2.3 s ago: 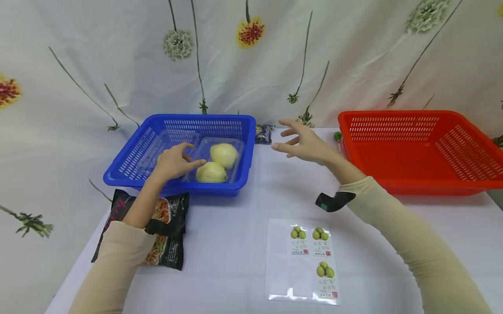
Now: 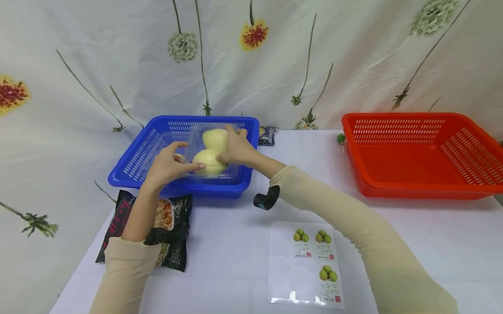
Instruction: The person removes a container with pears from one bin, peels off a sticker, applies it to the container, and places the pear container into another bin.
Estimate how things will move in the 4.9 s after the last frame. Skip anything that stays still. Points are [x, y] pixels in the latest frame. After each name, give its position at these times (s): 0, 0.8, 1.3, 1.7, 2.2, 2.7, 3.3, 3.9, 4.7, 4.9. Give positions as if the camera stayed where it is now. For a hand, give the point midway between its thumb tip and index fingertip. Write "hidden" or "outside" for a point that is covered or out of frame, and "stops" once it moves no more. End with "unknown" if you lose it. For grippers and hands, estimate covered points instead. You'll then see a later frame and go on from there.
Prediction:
clear plastic container with two pears: [213, 151] [249, 140] [274, 143] [292, 155] [298, 164] [296, 172] [295, 173] [295, 173] [290, 172] [290, 171]
left hand: [187, 153] [220, 140] [246, 147] [263, 158] [270, 169] [269, 176] [265, 184] [282, 208] [269, 192] [267, 188]
right hand: [213, 140] [257, 126] [282, 138] [298, 151] [305, 162] [302, 171] [307, 155] [302, 148] [306, 154] [308, 157]

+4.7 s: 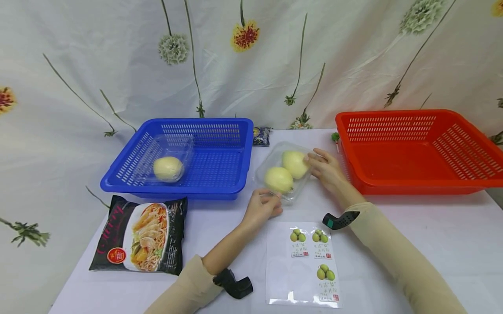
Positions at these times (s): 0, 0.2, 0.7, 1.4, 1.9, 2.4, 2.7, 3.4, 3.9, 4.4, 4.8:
glossy sticker backing sheet: [302, 263] [302, 263] [302, 263] [302, 263] [302, 263] [302, 263] [302, 263] [302, 263] [302, 262] [305, 257] [306, 251]
pear label sticker: [321, 243] [321, 243] [321, 243] [321, 243] [321, 243] [321, 243] [321, 243] [321, 243] [321, 243] [322, 234] [321, 226]
left hand: [264, 193] [262, 189] [261, 179] [258, 171] [256, 171] [256, 182] [264, 202] [302, 229] [300, 234] [299, 222] [298, 212]
right hand: [300, 154] [302, 156] [308, 167] [308, 175] [308, 174] [312, 180] [318, 193] [317, 221] [314, 229] [316, 216] [309, 215]

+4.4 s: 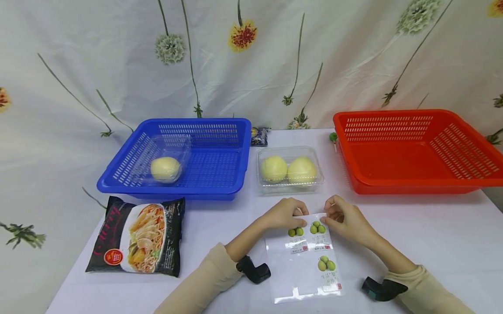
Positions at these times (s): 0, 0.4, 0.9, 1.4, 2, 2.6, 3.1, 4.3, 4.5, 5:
pear label sticker: [320, 234] [319, 226] [319, 225] [318, 225] [317, 226] [311, 220] [314, 234] [313, 233] [313, 222] [309, 196]
left hand: [296, 222] [296, 212] [295, 210] [294, 210] [293, 210] [292, 210] [292, 210] [292, 209] [293, 198] [291, 185]
right hand: [313, 216] [307, 215] [307, 215] [307, 215] [308, 217] [308, 225] [307, 231] [306, 223] [306, 212] [303, 188]

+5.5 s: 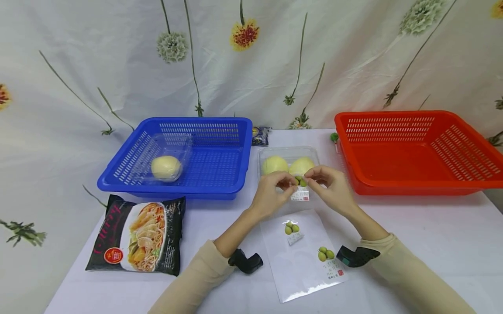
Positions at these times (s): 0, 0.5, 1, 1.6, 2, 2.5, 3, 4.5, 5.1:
pear label sticker: [300, 188] [295, 173] [294, 160] [291, 160] stops
left hand: [286, 186] [279, 170] [280, 159] stops
right hand: [295, 179] [290, 178] [288, 165] [286, 162] [285, 164] [285, 165] [284, 166] [282, 162] [283, 162]

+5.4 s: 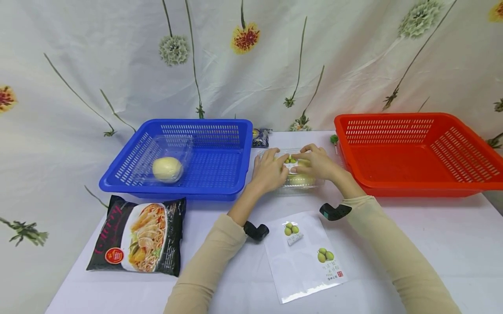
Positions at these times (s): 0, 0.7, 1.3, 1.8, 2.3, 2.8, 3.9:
clear plastic container with two pears: [290, 170] [290, 170] [289, 171] [293, 173] [294, 172] [294, 172] [299, 157]
pear label sticker: [290, 162] [290, 163] [292, 163] [295, 162] [295, 163] [295, 163] [301, 145]
left hand: [277, 159] [268, 156] [257, 159] [260, 166] [267, 174] [269, 177] [274, 162]
right hand: [282, 163] [294, 176] [297, 194] [303, 186] [302, 177] [300, 174] [309, 155]

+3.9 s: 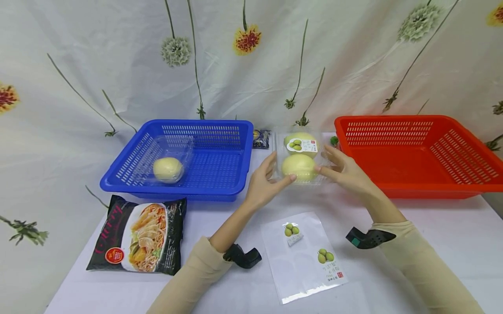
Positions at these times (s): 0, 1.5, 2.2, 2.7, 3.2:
clear plastic container with two pears: [299, 158] [334, 145] [353, 143] [363, 143] [375, 143]
pear label sticker: [302, 146] [337, 131] [357, 128] [368, 127] [381, 128]
left hand: [274, 163] [309, 150] [329, 149] [339, 150] [352, 152]
right hand: [310, 156] [346, 137] [366, 133] [376, 132] [389, 132]

